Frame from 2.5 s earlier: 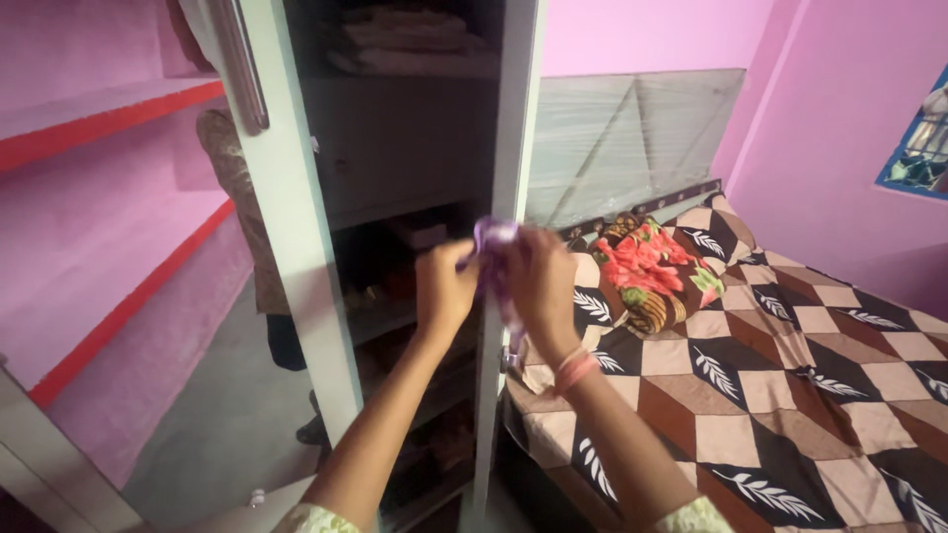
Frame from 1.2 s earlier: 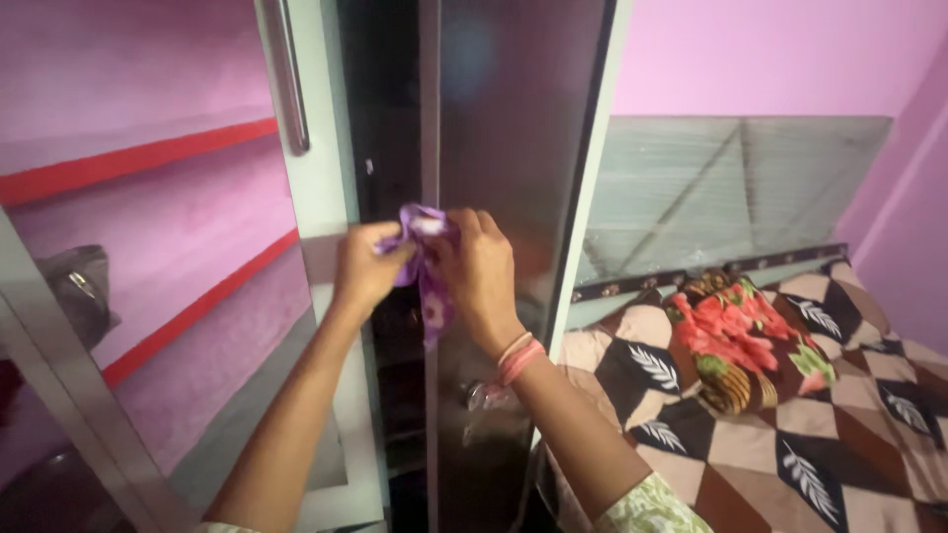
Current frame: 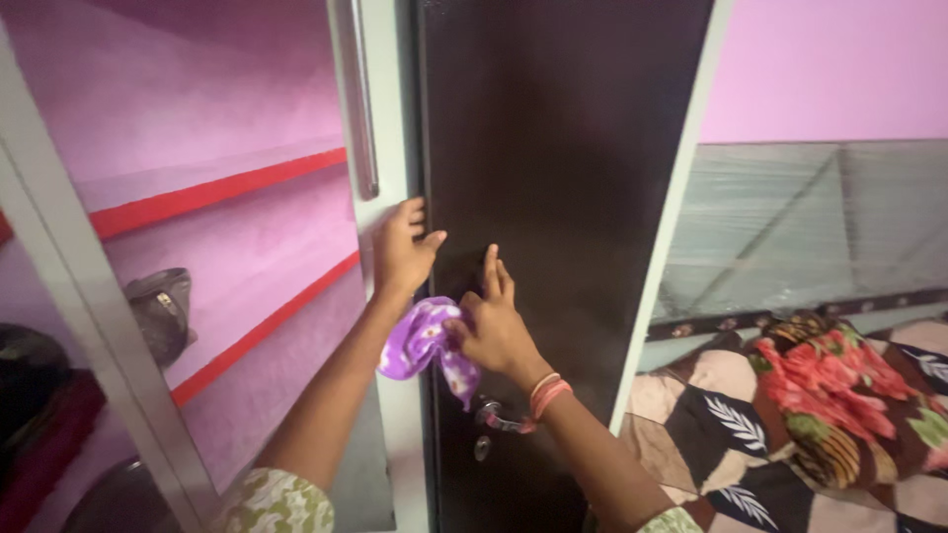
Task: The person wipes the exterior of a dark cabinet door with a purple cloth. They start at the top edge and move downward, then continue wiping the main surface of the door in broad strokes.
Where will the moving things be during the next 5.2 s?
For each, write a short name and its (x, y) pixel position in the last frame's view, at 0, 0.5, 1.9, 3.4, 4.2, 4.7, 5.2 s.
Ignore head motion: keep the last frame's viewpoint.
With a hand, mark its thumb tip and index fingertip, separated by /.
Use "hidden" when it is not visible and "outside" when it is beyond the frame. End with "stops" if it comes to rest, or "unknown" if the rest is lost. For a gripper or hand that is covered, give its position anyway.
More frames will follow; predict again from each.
purple floral cloth: (427, 341) (432, 347) (448, 368) (492, 448) (496, 435) (522, 352) (489, 131)
dark brown cabinet door: (545, 237) (541, 239) (523, 256) outside stops
left hand: (444, 234)/(422, 197) (443, 242)/(405, 188) (451, 278)/(420, 226) (427, 341)/(405, 309) (430, 345)/(413, 311) (432, 324)/(413, 297) (414, 134)/(399, 91)
right hand: (450, 326)/(465, 316) (453, 331)/(468, 320) (469, 358)/(472, 346) (463, 420)/(474, 417) (479, 431)/(471, 421) (501, 333)/(512, 332) (499, 115)/(505, 62)

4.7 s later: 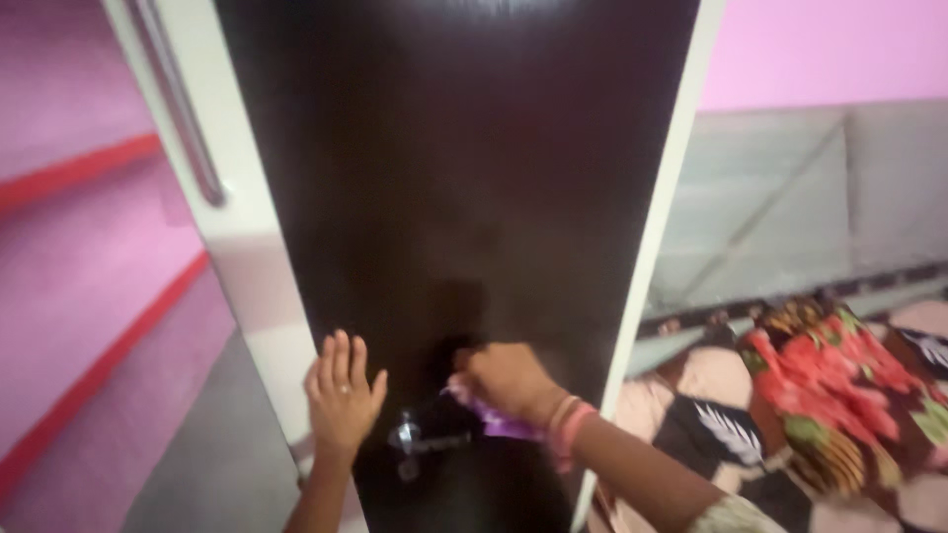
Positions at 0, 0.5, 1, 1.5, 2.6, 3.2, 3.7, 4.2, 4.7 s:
purple floral cloth: (489, 412) (424, 137) outside outside hidden hidden hidden hidden hidden
left hand: (385, 370)/(357, 340) (328, 141)/(299, 84) outside outside unknown
right hand: (462, 387)/(477, 385) (437, 114)/(441, 42) outside outside unknown

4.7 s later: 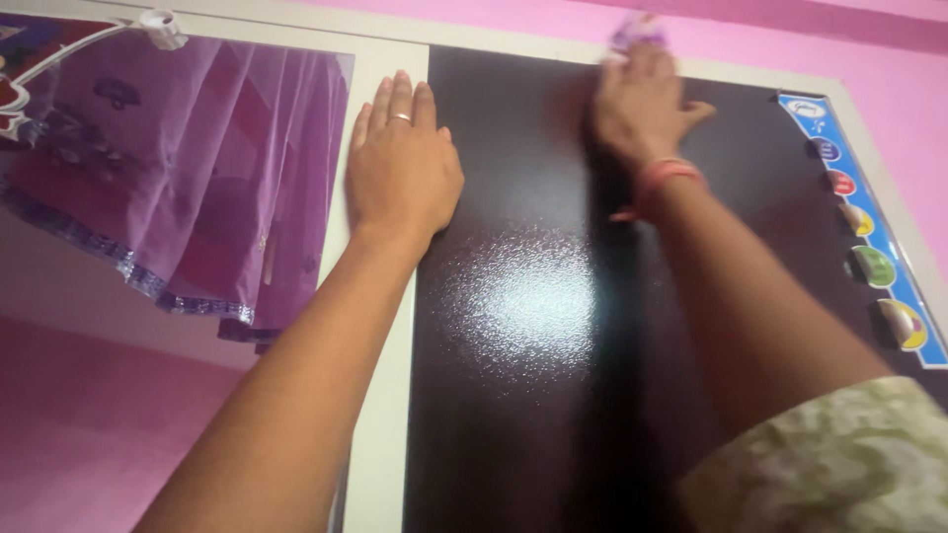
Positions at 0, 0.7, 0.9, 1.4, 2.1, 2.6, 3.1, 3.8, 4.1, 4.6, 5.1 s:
purple floral cloth: (638, 37) (434, 64) (432, 96) (552, 83) (555, 110) (588, 105) (529, 115) (559, 120) (572, 148) (553, 141) (531, 119)
left hand: (443, 132)/(418, 83) (421, 151)/(422, 119) (420, 161)/(420, 133) (422, 178)/(422, 137) (423, 194)/(423, 147) (423, 190)/(424, 148) (431, 187)/(431, 151) (430, 189)/(434, 152) (441, 191)/(447, 156) (464, 203)/(463, 162) (468, 202)/(459, 153)
right hand: (605, 60)/(631, 32) (449, 117)/(442, 83) (451, 147)/(435, 95) (523, 145)/(520, 115) (519, 163)/(523, 138) (555, 142)/(573, 112) (508, 165)/(521, 129) (531, 167)/(547, 133) (533, 191)/(556, 156) (522, 176)/(540, 149) (518, 160)/(525, 121)

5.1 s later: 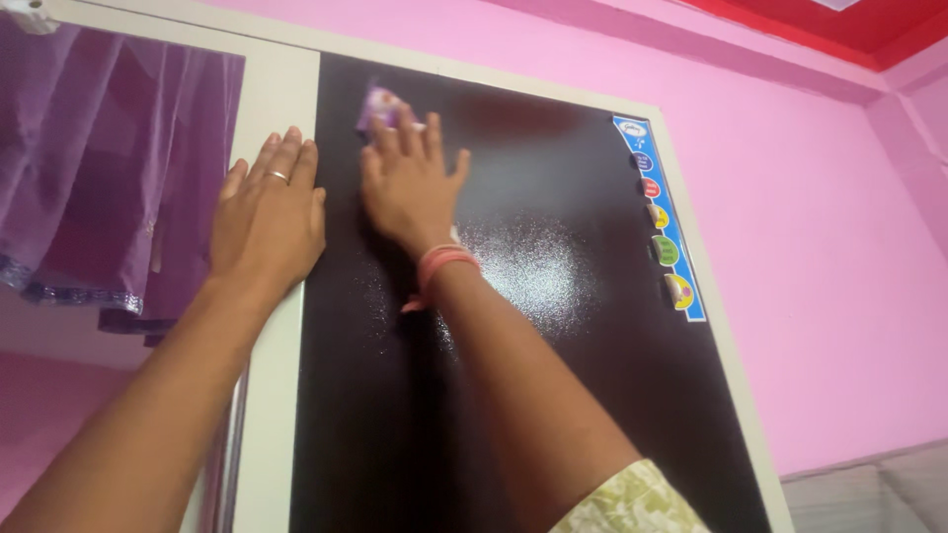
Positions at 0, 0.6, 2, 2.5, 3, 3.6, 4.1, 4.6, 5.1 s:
purple floral cloth: (384, 114) (329, 101) (379, 72) (460, 61) (383, 99) (381, 152) (383, 128) (445, 138) (391, 169)
left hand: (318, 193)/(308, 143) (281, 177)/(289, 129) (337, 143)/(307, 89) (324, 149)/(304, 100) (311, 184)/(284, 136) (314, 191)/(289, 144) (319, 195)/(297, 149) (316, 197)/(293, 152) (316, 202)/(292, 156)
right hand: (371, 154)/(380, 115) (323, 147)/(329, 107) (361, 99)/(382, 72) (447, 77)/(464, 52) (380, 143)/(384, 118) (397, 189)/(388, 156) (377, 164)/(386, 133) (439, 169)/(445, 141) (409, 206)/(400, 172)

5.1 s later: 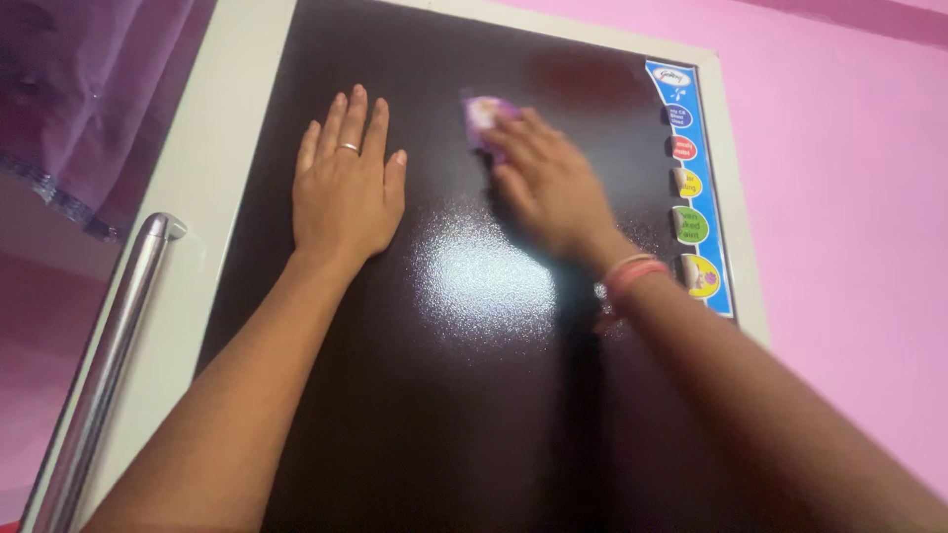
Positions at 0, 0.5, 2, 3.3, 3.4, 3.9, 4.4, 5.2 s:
purple floral cloth: (487, 121) (480, 99) (676, 111) outside outside outside (713, 5) (660, 37)
left hand: (400, 158)/(377, 104) (405, 159)/(382, 108) (496, 152)/(464, 76) (514, 80)/(496, 18) (514, 80)/(496, 18) (504, 78)/(484, 19) (492, 80)/(472, 23) (492, 121)/(467, 58)
right hand: (506, 167)/(498, 126) (480, 145)/(483, 106) (644, 129)/(695, 98) outside outside (644, 13)/outside (644, 24)/(704, 9) (610, 95)/(645, 43)

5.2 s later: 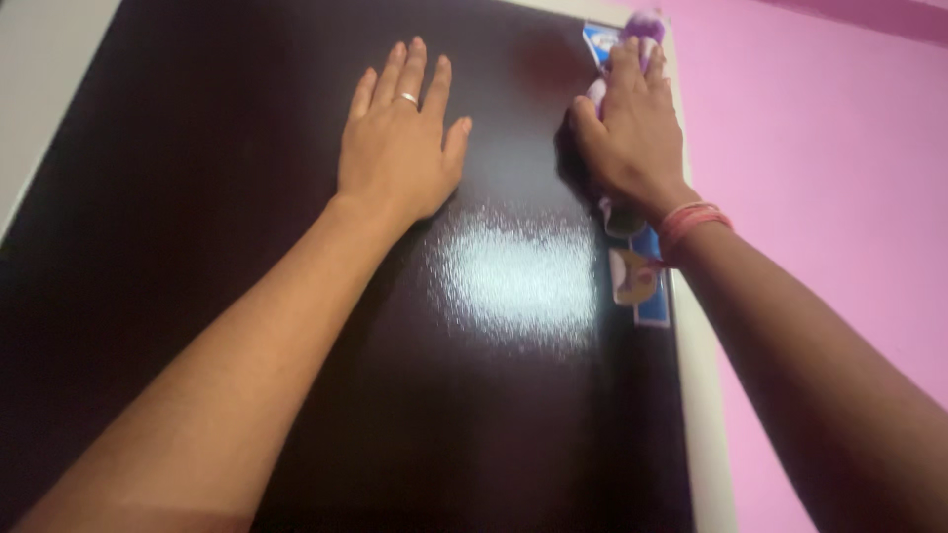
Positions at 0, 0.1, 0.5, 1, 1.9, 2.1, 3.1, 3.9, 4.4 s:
purple floral cloth: (635, 44) (628, 48) (624, 61) (616, 35) (670, 221) (646, 156) (643, 93) (620, 166) (567, 155)
left hand: (462, 125)/(438, 57) (465, 130)/(438, 63) (470, 154)/(441, 82) (468, 158)/(440, 91) (475, 191)/(428, 116) (486, 199)/(437, 124) (487, 211)/(437, 138) (497, 253)/(462, 174) (464, 268)/(474, 201)
right hand: (584, 102)/(622, 49) (587, 117)/(619, 55) (585, 123)/(609, 67) (582, 87)/(595, 36) (672, 188)/(662, 191) (620, 191)/(639, 147) (616, 135)/(633, 96) (575, 205)/(594, 150) (531, 203)/(551, 151)

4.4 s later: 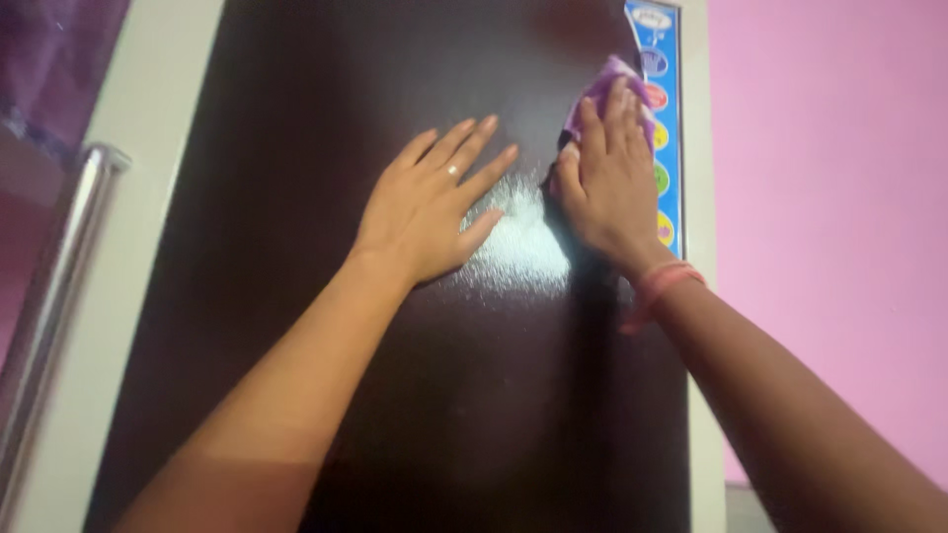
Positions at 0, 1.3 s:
purple floral cloth: (610, 101) outside
left hand: (502, 212)/(514, 145) (436, 121)/(401, 37)
right hand: (570, 150)/(593, 97) (579, 21)/outside

